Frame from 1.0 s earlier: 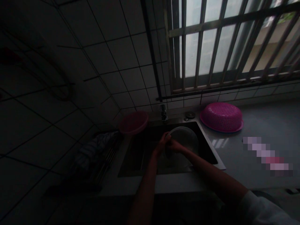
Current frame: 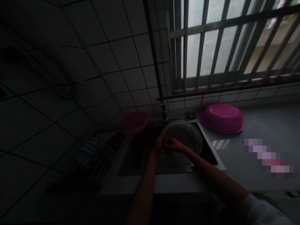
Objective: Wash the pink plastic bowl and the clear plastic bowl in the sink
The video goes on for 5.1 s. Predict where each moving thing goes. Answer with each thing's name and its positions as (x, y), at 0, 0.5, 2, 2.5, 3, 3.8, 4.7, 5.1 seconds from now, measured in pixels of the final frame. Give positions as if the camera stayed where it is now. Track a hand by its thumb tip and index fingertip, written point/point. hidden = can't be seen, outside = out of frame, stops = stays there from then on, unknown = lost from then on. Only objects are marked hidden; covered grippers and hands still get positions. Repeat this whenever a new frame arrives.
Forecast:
small green scrubbing sponge: (166, 142) (166, 143) (167, 140) (166, 144) (167, 141) (172, 134) (177, 130) (179, 129)
right hand: (167, 146)/(166, 143) (167, 146)/(165, 144) (168, 142)/(167, 140) (167, 145)/(165, 143) (168, 144)/(166, 142) (171, 139)/(168, 137) (173, 134)/(171, 132) (173, 132)/(173, 131)

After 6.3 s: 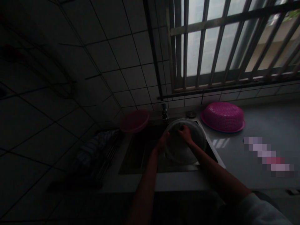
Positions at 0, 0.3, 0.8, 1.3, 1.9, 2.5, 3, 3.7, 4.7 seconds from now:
small green scrubbing sponge: (180, 128) (169, 140) (170, 138) (168, 138) (168, 138) (176, 129) (167, 145) (178, 127) (180, 127)
right hand: (176, 130)/(175, 129) (170, 143)/(168, 141) (170, 140)/(169, 139) (168, 141)/(167, 139) (169, 140)/(168, 138) (173, 132)/(172, 131) (169, 149)/(168, 147) (174, 131)/(173, 130) (174, 130)/(173, 129)

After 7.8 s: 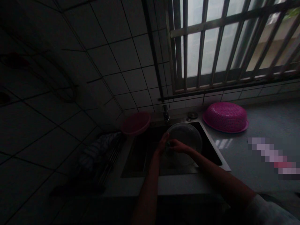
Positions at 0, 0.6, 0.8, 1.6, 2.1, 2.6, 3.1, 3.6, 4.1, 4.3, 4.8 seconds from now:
small green scrubbing sponge: (168, 145) (170, 147) (179, 130) (168, 145) (169, 146) (169, 150) (170, 144) (178, 129) (180, 127) (178, 129) (179, 130)
right hand: (169, 148)/(167, 146) (169, 150)/(167, 147) (175, 133)/(174, 132) (169, 149)/(167, 147) (169, 147)/(169, 146) (171, 153)/(170, 151) (171, 149)/(170, 147) (175, 132)/(173, 131) (177, 129)/(175, 128) (175, 132)/(173, 130) (177, 132)/(175, 130)

